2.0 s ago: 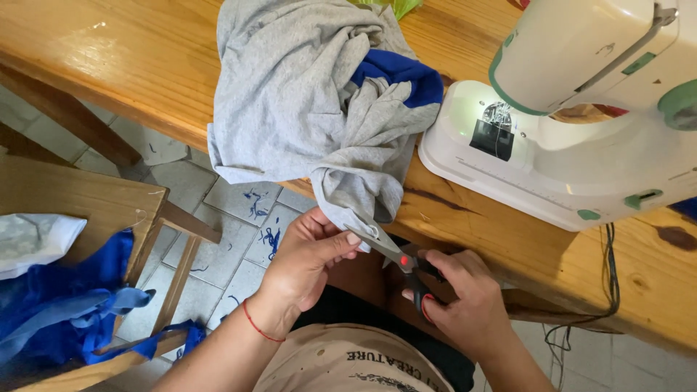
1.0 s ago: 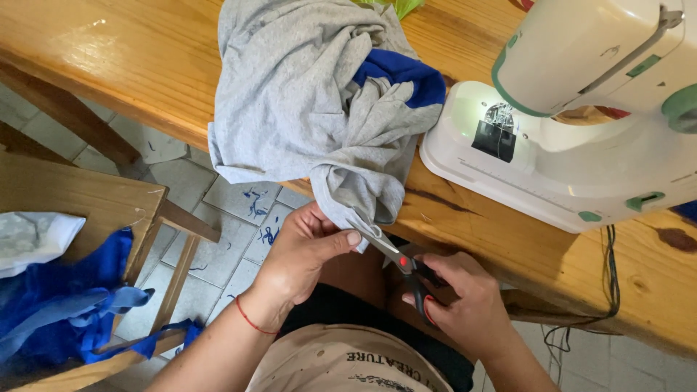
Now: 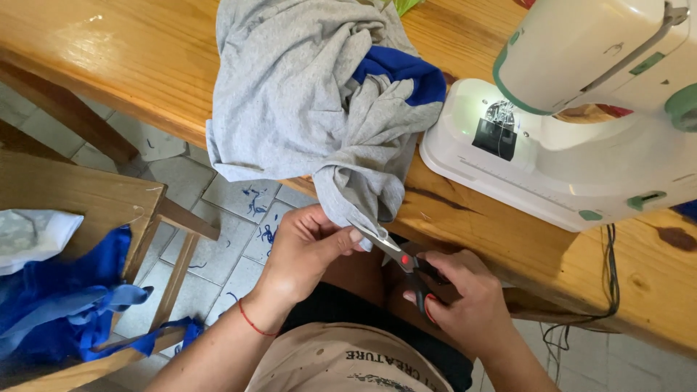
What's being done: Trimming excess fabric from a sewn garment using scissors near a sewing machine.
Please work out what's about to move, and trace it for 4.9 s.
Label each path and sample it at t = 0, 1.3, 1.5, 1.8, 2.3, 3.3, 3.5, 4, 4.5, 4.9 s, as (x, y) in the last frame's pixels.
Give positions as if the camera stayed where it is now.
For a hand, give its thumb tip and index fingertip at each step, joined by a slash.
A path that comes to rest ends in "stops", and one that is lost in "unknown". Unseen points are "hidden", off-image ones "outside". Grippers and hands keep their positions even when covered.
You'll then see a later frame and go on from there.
left hand: (360, 232)/(361, 230) (366, 231)/(369, 232) (369, 233)/(372, 229) (368, 233)/(371, 232) (371, 235)/(371, 236) (367, 226)/(371, 221) (368, 230)/(372, 224) (373, 230)/(373, 226) (374, 229)/(377, 222) (374, 231)/(379, 220)

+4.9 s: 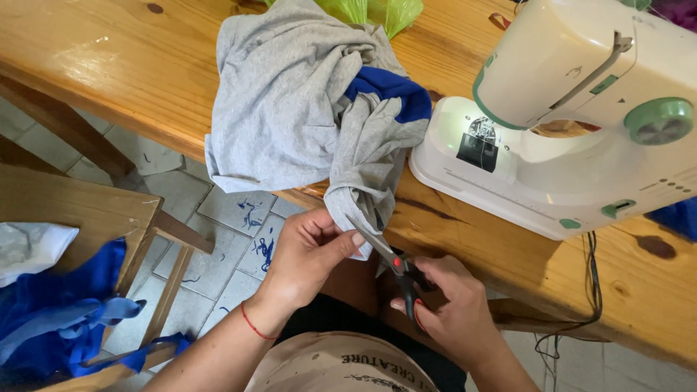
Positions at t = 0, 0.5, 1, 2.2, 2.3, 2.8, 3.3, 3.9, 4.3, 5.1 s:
black and red scissors: (397, 262) (415, 283) (382, 299) (427, 290) (419, 290) (430, 298) (429, 309) (414, 308) (416, 300) (408, 293)
left hand: (364, 238)/(369, 228) (364, 238)/(367, 230) (382, 285)/(390, 288) (357, 204)/(343, 204) (360, 189)/(343, 193) (363, 189)/(369, 184) (391, 250)/(365, 234) (327, 200)/(325, 210) (361, 240)/(358, 230) (360, 228)/(367, 237)
right hand: (395, 303)/(412, 267) (418, 325)/(428, 287) (390, 351)/(411, 311) (395, 334)/(395, 322) (386, 329)/(393, 315) (396, 333)/(401, 317) (405, 348)/(419, 312) (398, 347)/(408, 321) (399, 336)/(422, 327) (398, 323)/(428, 313)

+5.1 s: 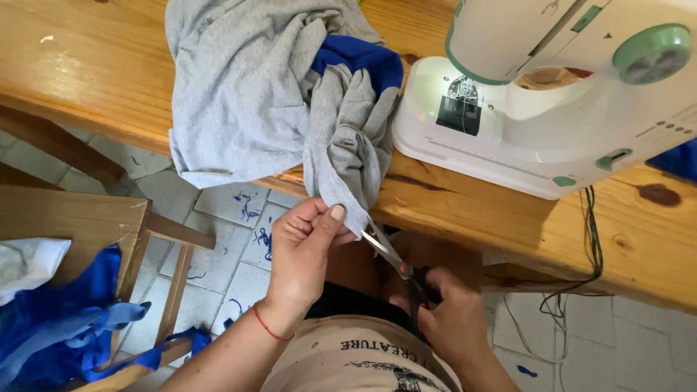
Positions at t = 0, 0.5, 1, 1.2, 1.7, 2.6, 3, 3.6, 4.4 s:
black and red scissors: (403, 269) (409, 268) (401, 271) (405, 268) (405, 270) (404, 249) (404, 243) (403, 245) (410, 243)
left hand: (339, 209)/(349, 218) (347, 211)/(356, 206) (349, 208)/(358, 214) (348, 208)/(357, 213) (342, 205)/(349, 206) (359, 217)/(361, 217) (363, 220)/(366, 222) (367, 224)/(373, 221) (368, 205)/(369, 204)
right hand: (395, 300)/(424, 287) (399, 300)/(429, 287) (391, 305)/(421, 303) (394, 303)/(422, 301) (393, 304)/(425, 299) (395, 281)/(431, 271) (394, 273)/(431, 262) (390, 277)/(426, 270) (393, 275)/(433, 268)

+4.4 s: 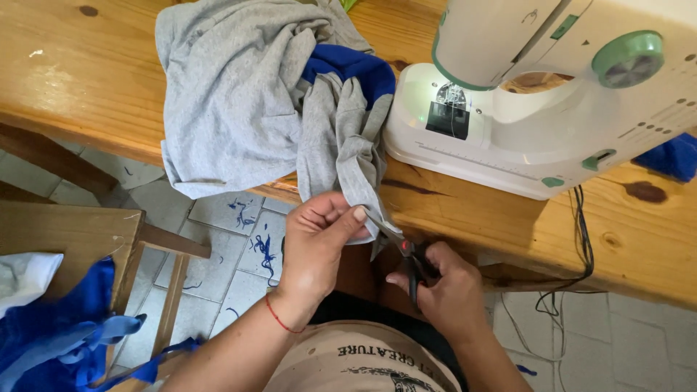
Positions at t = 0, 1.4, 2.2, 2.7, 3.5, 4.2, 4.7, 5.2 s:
black and red scissors: (405, 246) (410, 246) (411, 243) (411, 243) (412, 245) (415, 265) (421, 262) (429, 256)
left hand: (362, 210)/(363, 209) (362, 199)/(365, 189) (366, 209)/(364, 200) (368, 209)/(368, 203) (367, 211)/(375, 201) (343, 211)/(345, 214) (377, 221)/(375, 208) (386, 219)/(380, 210)
right hand: (389, 278)/(428, 271) (393, 279)/(433, 273) (395, 276)/(436, 271) (392, 279)/(433, 271) (396, 276)/(438, 272) (402, 294)/(444, 291) (407, 290)/(450, 291) (410, 285)/(456, 281)

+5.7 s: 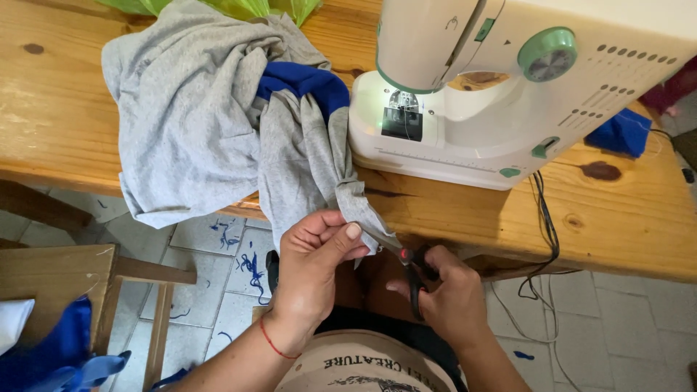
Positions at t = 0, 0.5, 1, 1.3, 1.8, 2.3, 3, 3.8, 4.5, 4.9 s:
black and red scissors: (404, 255) (402, 256) (401, 255) (399, 257) (401, 263) (389, 277) (379, 274) (395, 264) (402, 264) (405, 257)
left hand: (353, 229)/(351, 218) (355, 231)/(351, 219) (363, 234)/(361, 223) (361, 234)/(359, 229) (340, 213)/(343, 200) (356, 218)/(364, 210) (333, 192)/(343, 191) (277, 191)/(288, 197) (348, 236)/(348, 229) (355, 238)/(359, 227)
right hand: (390, 286)/(429, 272) (388, 289)/(428, 285) (385, 290)/(426, 284) (384, 297)/(421, 283) (387, 297)/(429, 288) (385, 306)/(413, 294) (376, 306)/(407, 295) (386, 298)/(422, 290) (391, 296)/(432, 285) (394, 291)/(433, 272)

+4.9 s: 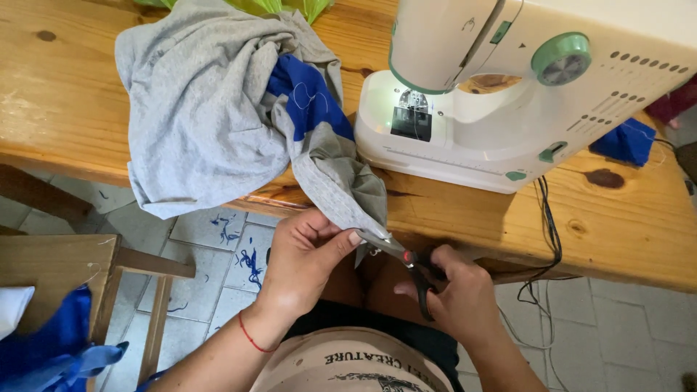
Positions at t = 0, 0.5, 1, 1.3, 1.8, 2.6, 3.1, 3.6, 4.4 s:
left hand: (361, 235)/(366, 225) (360, 234)/(365, 222) (366, 239)/(368, 239) (367, 236)/(372, 229) (372, 240)/(377, 235) (365, 231)/(364, 234) (370, 238)/(374, 228) stops

